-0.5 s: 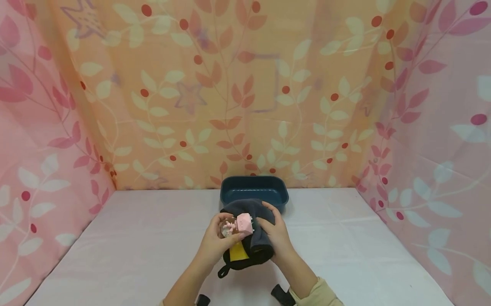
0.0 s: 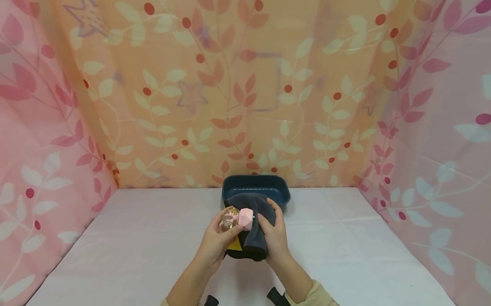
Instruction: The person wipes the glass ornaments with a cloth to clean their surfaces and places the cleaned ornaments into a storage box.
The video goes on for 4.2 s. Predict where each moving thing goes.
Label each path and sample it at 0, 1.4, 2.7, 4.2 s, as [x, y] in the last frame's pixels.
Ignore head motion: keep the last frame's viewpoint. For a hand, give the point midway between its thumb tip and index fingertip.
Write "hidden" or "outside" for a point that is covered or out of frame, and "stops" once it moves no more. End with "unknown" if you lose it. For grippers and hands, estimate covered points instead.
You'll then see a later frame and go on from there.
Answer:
grey and yellow cloth: [253, 230] [293, 240] [300, 241] [299, 238]
snow globe with pink base: [238, 219] [234, 191] [240, 197] [239, 196]
left hand: [236, 217] [235, 188] [232, 190] [229, 226]
right hand: [261, 207] [302, 222] [308, 224] [312, 220]

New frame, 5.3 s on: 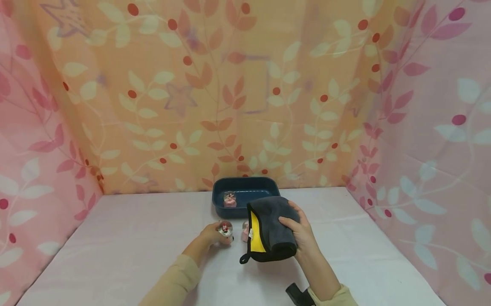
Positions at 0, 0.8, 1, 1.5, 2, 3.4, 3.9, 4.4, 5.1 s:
grey and yellow cloth: [272, 228] [274, 224] [276, 218] [260, 215] [236, 217] [259, 212] [241, 212] [250, 217] [251, 224]
Santa snow globe with white base: [226, 232] [223, 225] [226, 220] [234, 220] hidden [231, 221] [231, 232] [236, 226] [235, 227]
left hand: [225, 235] [225, 232] [229, 225] [238, 225] [236, 235] [235, 225] [229, 222] [233, 223] [237, 226]
right hand: [283, 211] [285, 208] [283, 206] [265, 203] [236, 224] [267, 204] [240, 219] [255, 206] [255, 209]

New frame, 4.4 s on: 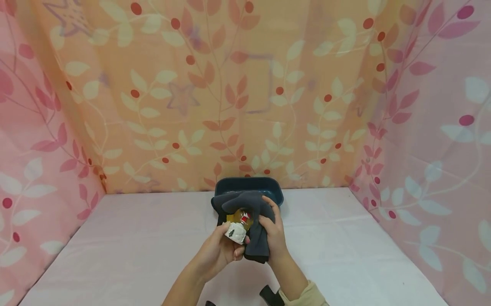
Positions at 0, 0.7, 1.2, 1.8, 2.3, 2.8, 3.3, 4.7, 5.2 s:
grey and yellow cloth: [253, 218] [254, 225] [252, 230] [259, 215] [247, 220] [250, 233] [253, 242] [254, 230] [252, 225]
Santa snow globe with white base: [239, 226] [238, 227] [239, 227] [232, 223] [229, 227] [233, 221] [232, 221] [238, 222] [234, 225]
left hand: [236, 224] [240, 226] [237, 225] [234, 224] [235, 226] [233, 223] [227, 219] [232, 217] [231, 219]
right hand: [258, 207] [258, 209] [252, 213] [265, 202] [243, 213] [251, 209] [252, 215] [256, 210] [251, 213]

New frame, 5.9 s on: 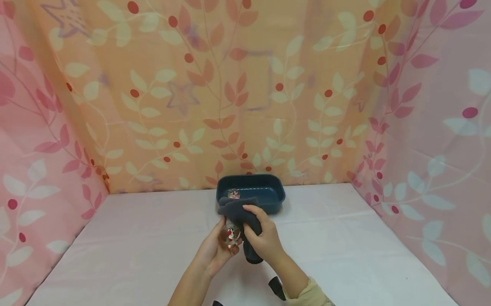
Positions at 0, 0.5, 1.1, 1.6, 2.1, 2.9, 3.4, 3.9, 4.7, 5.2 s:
grey and yellow cloth: [246, 221] [246, 224] [254, 216] [253, 223] [256, 212] [244, 222] [251, 220] [236, 216] [245, 222] [255, 215]
right hand: [243, 217] [242, 211] [254, 207] [253, 208] [259, 205] [243, 212] [258, 207] [236, 226] [243, 210] [263, 201]

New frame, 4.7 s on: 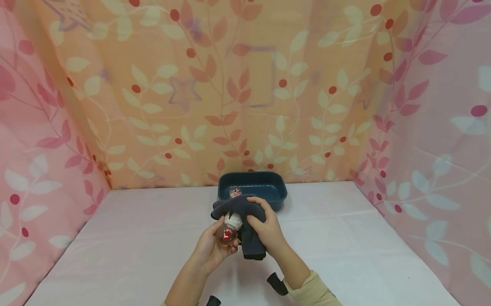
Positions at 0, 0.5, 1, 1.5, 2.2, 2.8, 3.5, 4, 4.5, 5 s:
grey and yellow cloth: [247, 220] [257, 213] [237, 218] [244, 222] [253, 221] [257, 217] [249, 217] [242, 216] [247, 224] [251, 229]
right hand: [245, 208] [266, 199] [238, 227] [242, 219] [259, 206] [265, 203] [247, 218] [240, 223] [247, 213] [249, 210]

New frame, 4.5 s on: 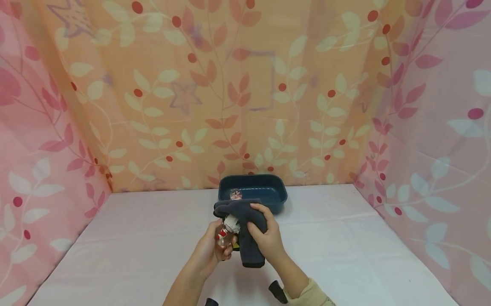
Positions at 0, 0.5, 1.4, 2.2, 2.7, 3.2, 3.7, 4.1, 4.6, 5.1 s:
grey and yellow cloth: [247, 226] [251, 230] [256, 219] [240, 220] [251, 224] [251, 234] [254, 224] [252, 232] [251, 227] [252, 226]
right hand: [247, 215] [249, 212] [263, 207] [238, 224] [251, 211] [247, 216] [255, 208] [250, 215] stops

